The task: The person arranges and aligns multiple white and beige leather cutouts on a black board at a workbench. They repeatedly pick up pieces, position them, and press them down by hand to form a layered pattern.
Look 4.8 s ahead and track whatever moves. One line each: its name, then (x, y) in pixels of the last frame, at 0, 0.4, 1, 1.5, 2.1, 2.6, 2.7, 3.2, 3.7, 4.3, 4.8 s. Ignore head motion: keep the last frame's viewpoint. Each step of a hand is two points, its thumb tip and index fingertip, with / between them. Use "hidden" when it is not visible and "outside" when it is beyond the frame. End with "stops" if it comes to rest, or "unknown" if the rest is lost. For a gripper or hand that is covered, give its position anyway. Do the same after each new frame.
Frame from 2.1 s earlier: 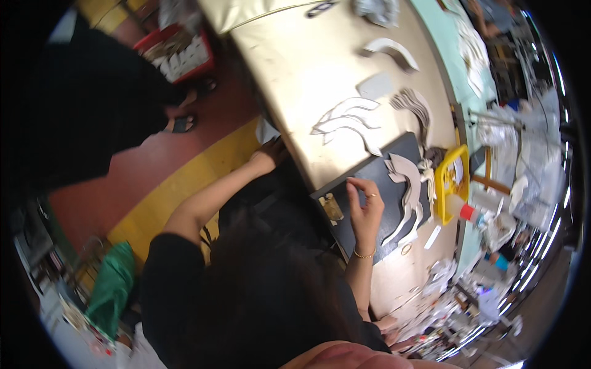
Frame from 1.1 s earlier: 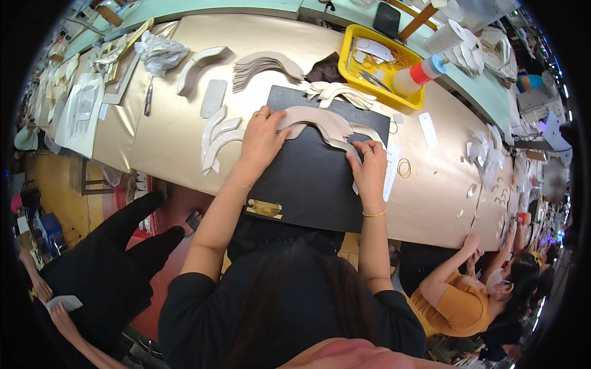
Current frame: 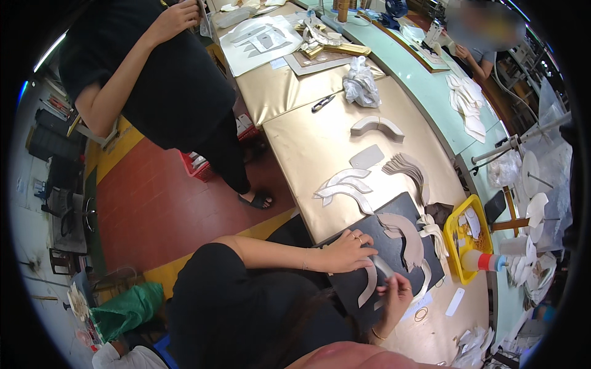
white curved strip stack: (387, 271) (370, 276) (388, 277) (371, 266) (371, 265) (371, 265) (371, 265) (371, 266) (374, 273) (374, 270) (374, 265)
beige curved leather cutout: (371, 280) (372, 269) (369, 274) (367, 267) (367, 265) (367, 265) (367, 265) (367, 265) (367, 274) (368, 270) (367, 265)
left hand: (369, 265)/(376, 250) (364, 268)/(362, 265) (335, 267)/(349, 254) (334, 272)/(350, 259) (335, 271)/(353, 258) (336, 271)/(356, 256) (336, 271)/(356, 256) (336, 271)/(358, 257) (340, 270)/(359, 258) (346, 277)/(370, 272) (344, 281)/(367, 268)
right hand: (393, 277)/(392, 274) (374, 276)/(372, 276) (393, 278)/(391, 281) (372, 265)/(369, 270) (372, 264)/(369, 270) (371, 264)/(368, 269) (371, 264)/(368, 269) (371, 264)/(367, 269) (370, 281)/(366, 285) (369, 281)/(367, 289) (371, 273)/(368, 278)

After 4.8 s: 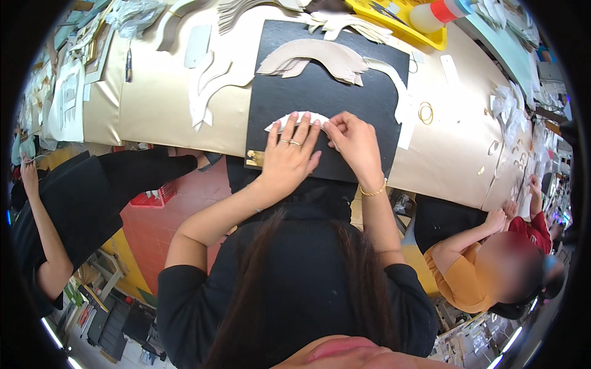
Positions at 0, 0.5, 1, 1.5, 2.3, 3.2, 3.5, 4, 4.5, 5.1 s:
white curved strip stack: (314, 119) (314, 120) (318, 120) (305, 117) (298, 117) (385, 106) (376, 113) (365, 99) (344, 120) (413, 107)
beige curved leather cutout: (314, 120) (313, 121) (318, 121) (306, 119) (299, 120) (333, 116) (335, 115) (225, 81) (222, 69) (222, 69)
beige curved leather cutout: hidden hidden hidden hidden hidden hidden hidden hidden (316, 48) (353, 116)
left hand: (314, 153)/(317, 123) (321, 154)/(328, 126) (329, 169)/(346, 142) (294, 129)/(291, 107) (288, 127)/(285, 116) (307, 118)/(305, 104) (310, 111)/(306, 102) (198, 106)/(180, 96) (299, 57)/(294, 47) (326, 113)/(327, 102)
right hand: (326, 124)/(331, 129) (339, 136)/(343, 145) (356, 160)/(375, 168) (322, 125)/(321, 107) (306, 124)/(301, 106) (364, 107)/(364, 96) (390, 109)/(364, 91) (370, 103)/(351, 96) (351, 122)/(349, 114) (418, 114)/(417, 113)

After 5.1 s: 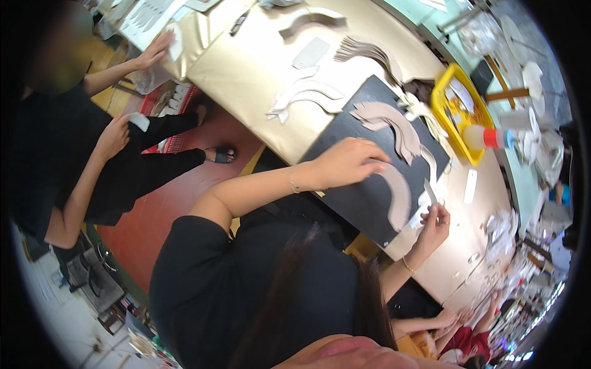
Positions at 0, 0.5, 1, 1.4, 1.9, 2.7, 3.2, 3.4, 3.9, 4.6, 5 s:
white curved strip stack: (433, 198) (361, 167) (354, 164) (353, 162) (362, 170) (363, 171) (360, 167) (359, 166) (362, 167) (355, 169) (367, 184)
beige curved leather cutout: (397, 183) (361, 167) (355, 164) (354, 164) (364, 168) (364, 171) (361, 168) (360, 167) (362, 168) (357, 168) (367, 185)
left hand: (381, 171)/(383, 163) (318, 178)/(331, 163) (319, 180)/(330, 163) (324, 181)/(337, 159) (330, 184)/(347, 165) (346, 192)/(361, 169) (347, 195)/(367, 181) (348, 196)/(369, 186) (350, 168)/(359, 153) (328, 170)/(329, 157) (324, 162)/(322, 155)
right hand: (434, 205)/(433, 204) (368, 168)/(367, 171) (357, 163)/(358, 167) (357, 162)/(357, 166) (369, 178)/(368, 183) (369, 190)/(372, 193) (367, 196)/(369, 197) (365, 197)/(368, 197) (372, 195)/(375, 180) (374, 200)/(374, 177) (320, 182)/(337, 155)

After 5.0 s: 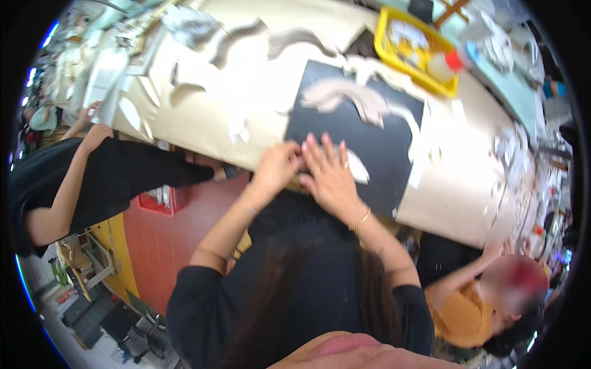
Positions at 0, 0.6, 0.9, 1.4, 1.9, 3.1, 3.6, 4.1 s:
white curved strip stack: (351, 162) (337, 152) (337, 152) (344, 163) (355, 165) (432, 136) (329, 147) (323, 148)
beige curved leather cutout: (351, 163) (337, 152) (337, 152) (330, 148) (262, 85) stops
beige curved leather cutout: hidden hidden hidden hidden (328, 150) (342, 150) (330, 150) (325, 150)
left hand: (303, 159)/(299, 153) (312, 160)/(304, 156) (311, 161)/(308, 156) (309, 166)/(308, 162) (250, 122)/(237, 113) (340, 191)/(344, 163) (317, 191)/(319, 168) (316, 192)/(320, 169)
right hand: (305, 179)/(310, 148) (346, 197)/(363, 169) (352, 182)/(363, 160) (357, 159)/(354, 145) (354, 169)/(354, 155) (438, 124)/(438, 119) (327, 144)/(334, 148) (322, 144)/(329, 148)

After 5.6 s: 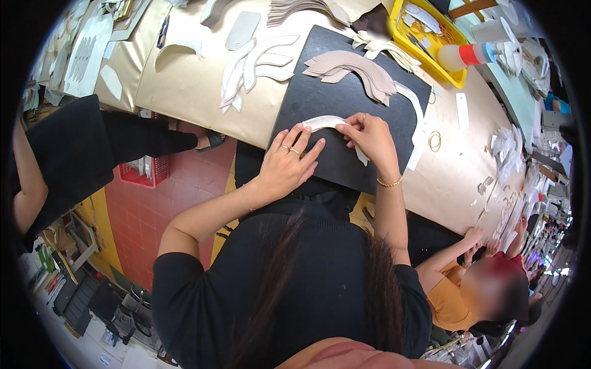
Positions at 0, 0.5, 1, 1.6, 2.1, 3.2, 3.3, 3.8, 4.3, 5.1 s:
white curved strip stack: (332, 122) (338, 122) (339, 121) (339, 123) (339, 124) (340, 126) (344, 128) (398, 120) (386, 148) (376, 137)
beige curved leather cutout: (332, 123) (338, 123) (340, 122) (341, 124) (341, 125) (342, 130) (341, 134) (268, 70) (251, 64) (251, 64)
beige curved leather cutout: hidden hidden hidden hidden hidden hidden hidden hidden (358, 64) (387, 112)
left hand: (312, 164)/(323, 141) (329, 156)/(330, 123) (339, 155)/(343, 125) (340, 156)/(347, 127) (345, 165)/(358, 137) (319, 130)/(321, 115) (319, 129)/(320, 115) (250, 85)/(244, 80) (335, 70)/(332, 57) (361, 109)/(365, 100)
right hand: (338, 125)/(343, 128) (345, 123)/(350, 130) (347, 124)/(356, 129) (363, 145)/(363, 148) (362, 143)/(365, 146) (349, 141)/(358, 139) (353, 151)/(361, 151) (396, 137)/(399, 129) (385, 161)/(395, 146) (380, 145)/(384, 144)

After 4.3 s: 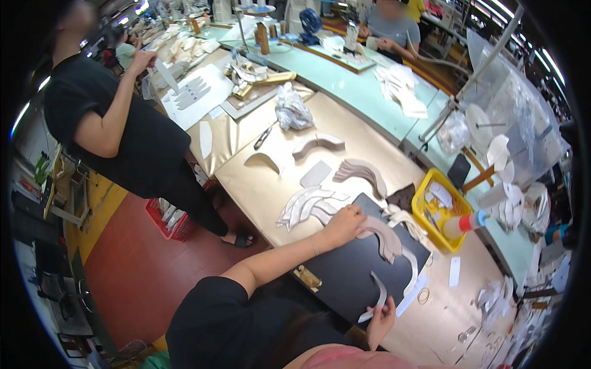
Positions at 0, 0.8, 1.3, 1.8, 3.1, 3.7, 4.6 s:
white curved strip stack: (381, 297) (376, 287) (387, 289) (383, 317) (388, 309) stops
beige curved leather cutout: (380, 228) (389, 266) (363, 271) (355, 280) stops
left hand: (364, 228)/(365, 218) (372, 260)/(376, 255) (346, 261)/(351, 258) (342, 273)/(350, 267) (340, 276)/(350, 269) stops
right hand: (377, 306)/(390, 297) (378, 294)/(381, 294) (388, 291)/(388, 292) (408, 295)/(400, 295) (397, 292)/(392, 291) (396, 293)/(392, 293) (394, 297)/(391, 296)

